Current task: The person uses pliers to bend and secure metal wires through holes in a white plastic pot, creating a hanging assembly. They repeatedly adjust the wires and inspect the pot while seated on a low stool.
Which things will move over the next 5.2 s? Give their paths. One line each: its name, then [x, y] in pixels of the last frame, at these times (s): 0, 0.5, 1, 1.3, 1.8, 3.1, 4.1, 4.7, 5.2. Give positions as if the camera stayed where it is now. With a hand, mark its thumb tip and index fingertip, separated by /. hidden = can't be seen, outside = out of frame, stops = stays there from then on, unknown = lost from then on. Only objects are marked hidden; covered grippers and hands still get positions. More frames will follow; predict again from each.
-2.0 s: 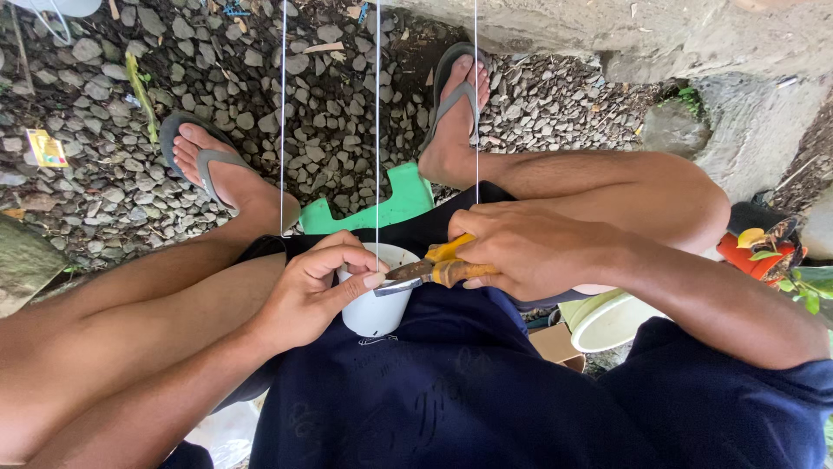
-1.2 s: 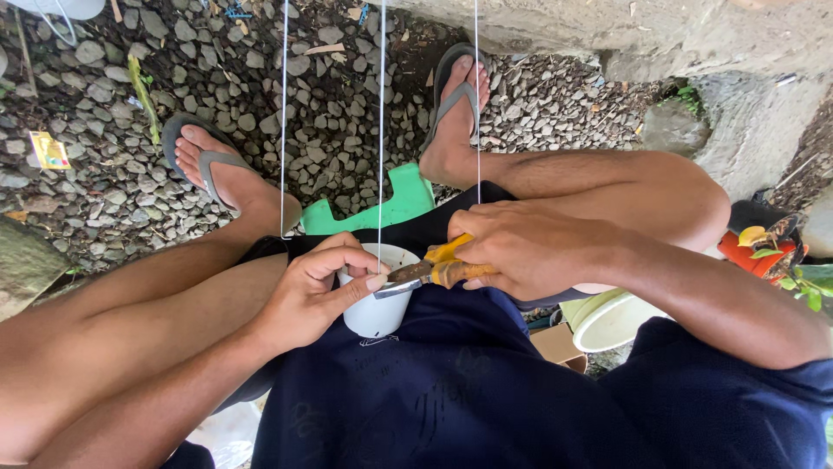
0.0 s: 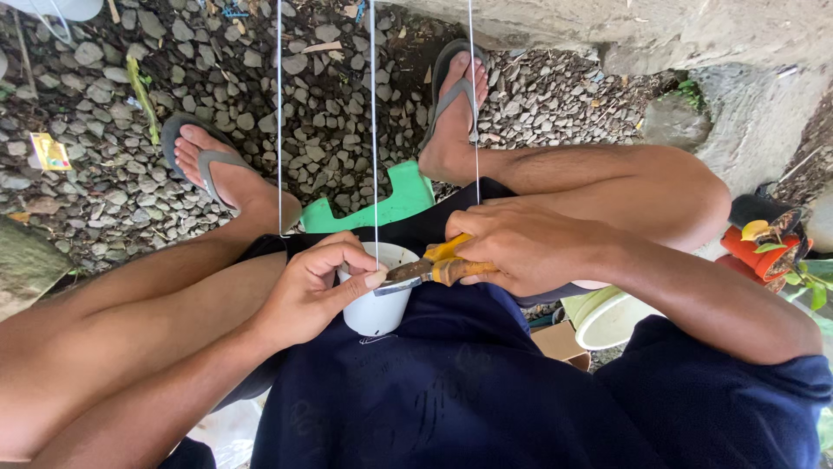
yellow-handled pliers: [435, 266] [435, 266] [435, 267] [434, 267] [436, 263] [439, 267] [441, 264] [442, 266] [450, 251]
right hand: [465, 287]/[453, 276] [468, 283]/[466, 269] [464, 284]/[465, 267] [466, 283]/[466, 270] [467, 286]/[459, 271] [464, 284]/[465, 266] [461, 291]/[458, 265] [466, 284]/[470, 263] [464, 274]/[454, 246]

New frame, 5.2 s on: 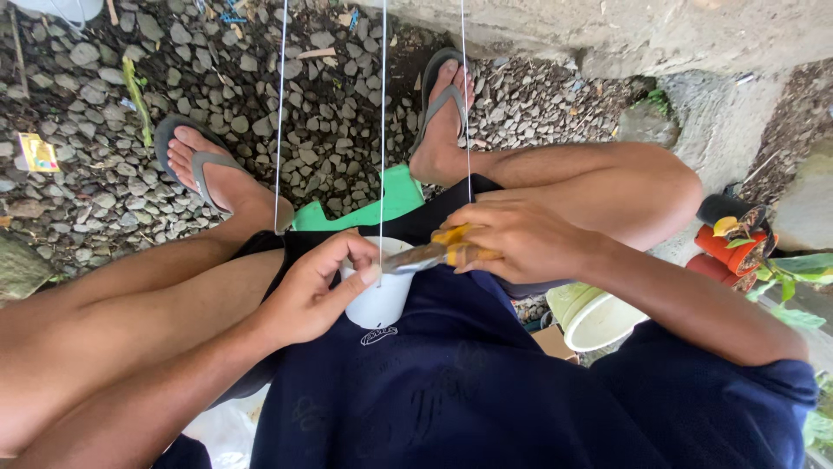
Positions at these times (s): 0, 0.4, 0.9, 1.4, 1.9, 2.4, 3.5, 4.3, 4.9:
small white plastic pot: [377, 289] [382, 286] [386, 279] [377, 277] [350, 268] [393, 260] [387, 235] [388, 238] [401, 244]
yellow-handled pliers: [445, 250] [538, 63] outside stops
three-strand metal wire hanger: [383, 130] [380, 105] [373, 51] outside outside [500, 46] [403, 52] [410, 58] [418, 62]
left hand: [375, 275]/[379, 265] [382, 283]/[369, 277] [383, 270]/[371, 263] [365, 235]/[350, 250] [325, 219]/[313, 227] [345, 204]/[360, 215] [328, 183]/[371, 168] [329, 182]/[361, 194] [336, 184]/[377, 175]
right hand: [460, 272]/[450, 245] [527, 102]/[531, 85] [520, 1]/outside [400, 129]/[376, 139] [373, 109]/[365, 148] [515, 75]/[500, 73] [401, 190]/[390, 173] [398, 189]/[390, 176] [419, 237]/[427, 215]

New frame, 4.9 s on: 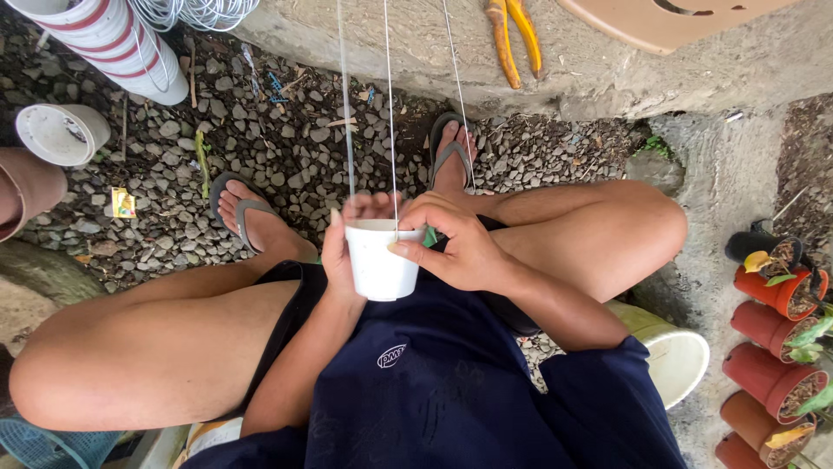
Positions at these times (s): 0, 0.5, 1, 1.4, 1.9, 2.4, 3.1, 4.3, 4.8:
small white plastic pot: [384, 261] [379, 260] [385, 267] [380, 275] [378, 280] [366, 284] [368, 282] [376, 287] [376, 287]
yellow-handled pliers: [509, 22] [509, 22] [509, 22] [509, 22] [513, 15] [509, 44] [421, 246] [432, 252] [431, 253]
three-strand metal wire hanger: [392, 117] [374, 122] [371, 121] [374, 102] [378, 91] [371, 134] [365, 166] [371, 155] [374, 153]
left hand: [334, 213]/[368, 207] [380, 261]/[364, 241] [382, 262]/[379, 247] [385, 264]/[381, 256] [385, 271]/[388, 263] [371, 285]/[373, 276] [366, 294]/[361, 280] [376, 296]/[370, 276] [376, 297]/[372, 275]
right hand: [395, 250]/[402, 232] [391, 245]/[391, 233] [383, 243]/[382, 227] [383, 248]/[384, 233] [492, 57]/[550, 19] [514, 51]/[518, 61] [443, 265]/[442, 265] [456, 270]/[454, 265] [453, 272]/[456, 261]

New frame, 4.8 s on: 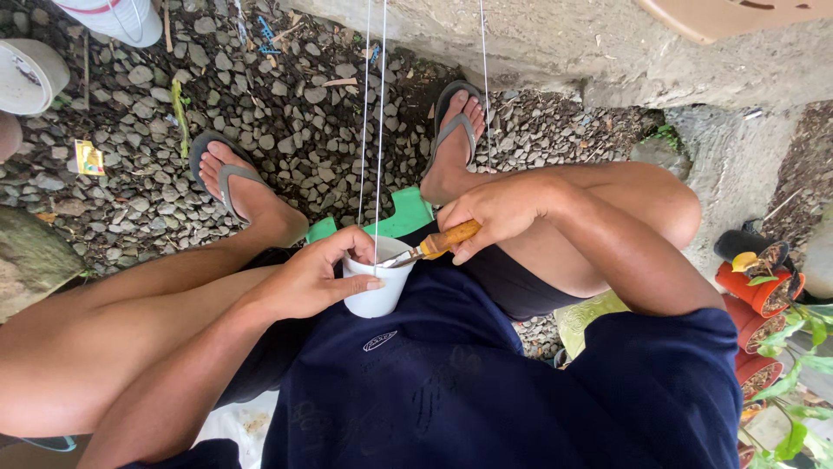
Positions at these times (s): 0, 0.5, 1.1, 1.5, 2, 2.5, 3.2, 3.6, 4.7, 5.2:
yellow-handled pliers: [435, 244] [438, 206] [462, 125] [458, 127] [455, 135] [440, 188] [431, 234] [430, 236] [441, 228] [436, 244]
three-strand metal wire hanger: [380, 130] [382, 101] [393, 16] outside outside [392, 77] [389, 140] [390, 141] [393, 128] [397, 103]
right hand: [458, 266]/[460, 253] [459, 226]/[455, 216] [460, 151]/[462, 136] [458, 154]/[460, 141] [453, 158]/[458, 143] [456, 207]/[461, 197] [456, 257]/[448, 251] [460, 257]/[448, 246] [471, 249]/[461, 238] [468, 257]/[463, 248]

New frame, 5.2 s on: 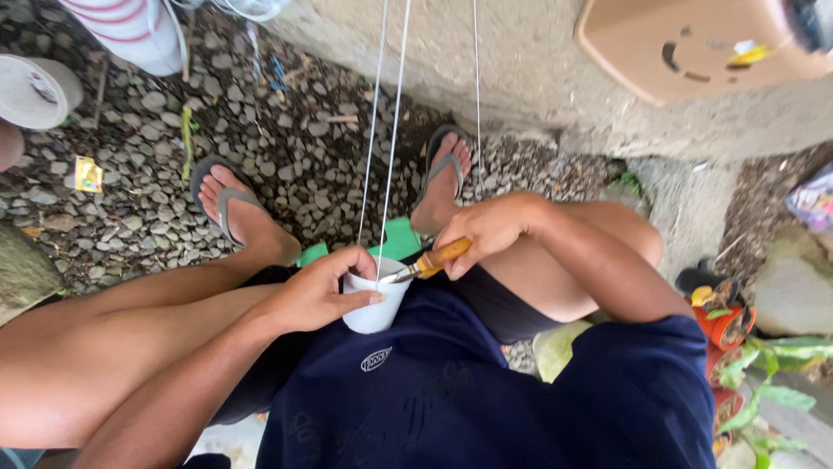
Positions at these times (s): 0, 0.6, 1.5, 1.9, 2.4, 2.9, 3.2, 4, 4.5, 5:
yellow-handled pliers: [428, 263] [429, 266] [432, 266] [432, 255] [431, 257] [428, 270] [427, 272] [430, 251] [430, 242] [430, 242]
three-strand metal wire hanger: [394, 138] [402, 109] [404, 74] [401, 59] [388, 172] [383, 180] [386, 182] [391, 162] [392, 140] [397, 116]
left hand: [378, 301]/[371, 282] [382, 305]/[372, 289] [384, 305]/[379, 290] [382, 299]/[381, 288] [379, 307]/[380, 293] [380, 310]/[378, 292] [379, 312]/[379, 290] [379, 307]/[380, 290] stops
right hand: [456, 278]/[451, 271] [453, 285]/[454, 274] [452, 286]/[454, 278] [457, 277]/[458, 265] [456, 274]/[449, 264] [453, 286]/[449, 277] [450, 288]/[452, 277] [456, 270]/[451, 256] [455, 268]/[457, 248] [454, 267]/[459, 249]

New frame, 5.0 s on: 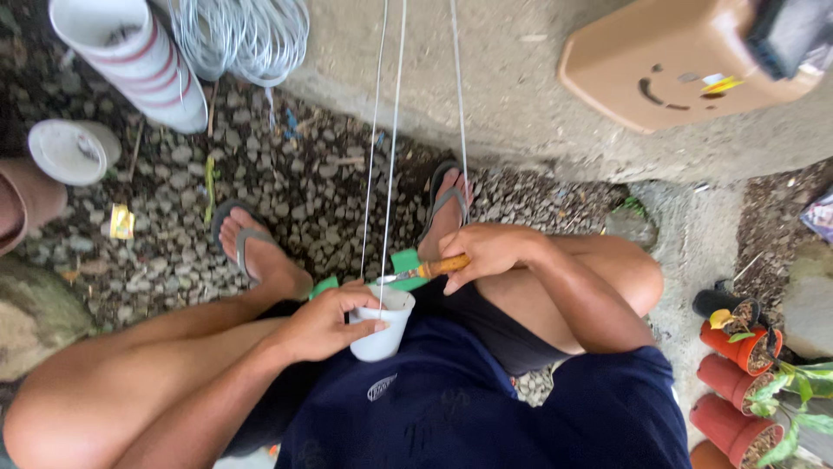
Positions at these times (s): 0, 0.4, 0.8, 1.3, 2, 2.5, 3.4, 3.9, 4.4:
yellow-handled pliers: [427, 270] [428, 266] [429, 260] [431, 261] [428, 255] [430, 277] [425, 307] stops
three-strand metal wire hanger: [392, 154] [391, 108] [399, 81] [402, 82] [394, 170] [386, 202] [381, 218] stops
left hand: [382, 329]/[384, 319] [382, 328]/[383, 320] [386, 323]/[385, 318] [386, 328]/[385, 321] [380, 332]/[379, 326] [379, 340]/[374, 332] [379, 346]/[382, 323] stops
right hand: [450, 294]/[455, 276] [452, 290]/[458, 269] [451, 286]/[455, 266] [451, 287]/[451, 268] [442, 277]/[442, 271] [444, 297]/[445, 287] [448, 322]/[449, 312] stops

